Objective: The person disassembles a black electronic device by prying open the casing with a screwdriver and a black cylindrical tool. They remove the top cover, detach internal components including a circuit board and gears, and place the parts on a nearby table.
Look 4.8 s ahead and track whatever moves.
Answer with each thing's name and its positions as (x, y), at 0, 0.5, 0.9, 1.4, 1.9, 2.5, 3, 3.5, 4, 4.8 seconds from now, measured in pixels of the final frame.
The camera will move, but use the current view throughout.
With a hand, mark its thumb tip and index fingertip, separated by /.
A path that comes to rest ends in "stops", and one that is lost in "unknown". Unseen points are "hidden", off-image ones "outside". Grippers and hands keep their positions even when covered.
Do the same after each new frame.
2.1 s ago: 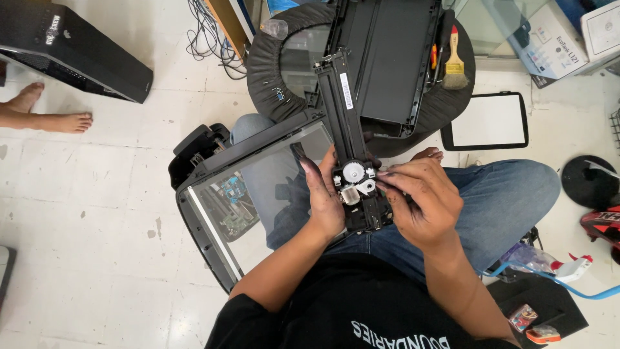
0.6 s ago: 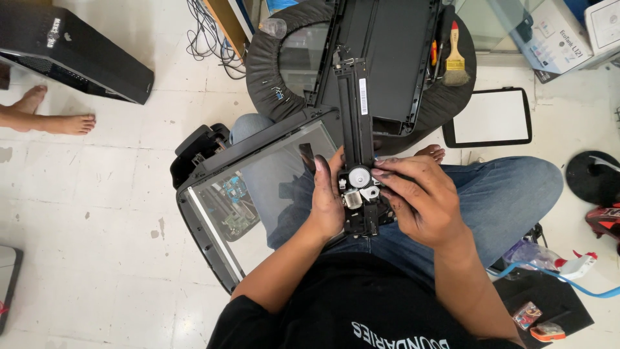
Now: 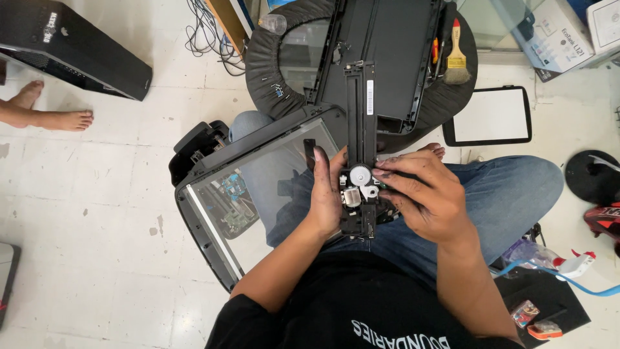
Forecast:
black scanner carriage with white gears: (360, 152) (366, 159) (367, 161) (371, 176) (351, 173) (303, 156) (207, 216) (230, 213) (238, 177) (346, 42)
white ribbon cable: hidden hidden hidden hidden (370, 154) (370, 154) (335, 172) (350, 159) (339, 151) (379, 175)
left hand: (316, 151)/(372, 140) (324, 147)/(381, 145) (324, 148)/(381, 147) (323, 174)/(376, 165) (335, 168)/(352, 160) (282, 144)/(308, 146) (198, 209)/(201, 206) (226, 216)/(212, 209) (233, 182)/(223, 175) (340, 44)/(337, 44)
right hand: (380, 188)/(379, 176) (383, 194)/(382, 180) (383, 200)/(383, 184) (388, 197)/(383, 196) (383, 187)/(382, 171) (605, 29)/(584, 16) (340, 185)/(342, 174) (369, 153)/(365, 151) (343, 139)/(342, 133) (366, 80)/(372, 61)

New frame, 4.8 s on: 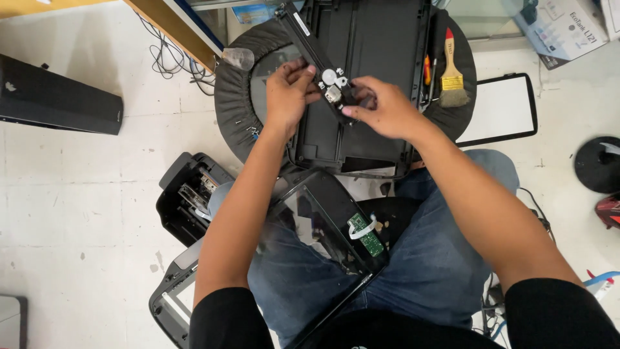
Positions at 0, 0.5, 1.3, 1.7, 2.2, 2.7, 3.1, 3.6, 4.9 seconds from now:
black scanner carriage with white gears: (318, 64) (331, 97) (339, 87) (352, 75) (360, 98) (360, 94) (368, 82) (369, 81) (349, 70)
left hand: (311, 70)/(308, 63) (311, 77)/(305, 68) (281, 71)/(290, 67) (289, 75)/(295, 67) (307, 98)/(303, 91) (304, 84)/(304, 87) (310, 79)/(305, 67) (353, 102)/(347, 88) (345, 98)/(336, 75)
right hand: (348, 114)/(354, 83) (366, 134)/(349, 128) (377, 118)/(373, 90) (388, 101)/(398, 68) (398, 122)/(401, 90) (398, 120)/(401, 85) (401, 117)/(413, 82) (360, 114)/(383, 98) (360, 119)/(355, 87)

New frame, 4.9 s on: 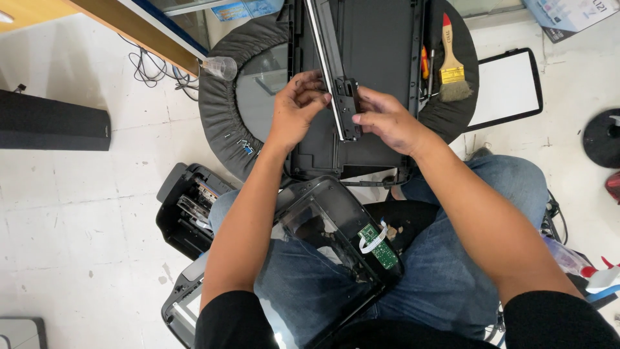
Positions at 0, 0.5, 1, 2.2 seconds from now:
black scanner carriage with white gears: (333, 68) (348, 75) (335, 92) (332, 84)
left hand: (332, 97)/(321, 73) (341, 111)/(334, 89) (327, 115)/(315, 95) (326, 120)/(312, 97)
right hand: (349, 119)/(341, 85) (335, 133)/(360, 86) (341, 130)/(340, 100) (341, 119)/(340, 93)

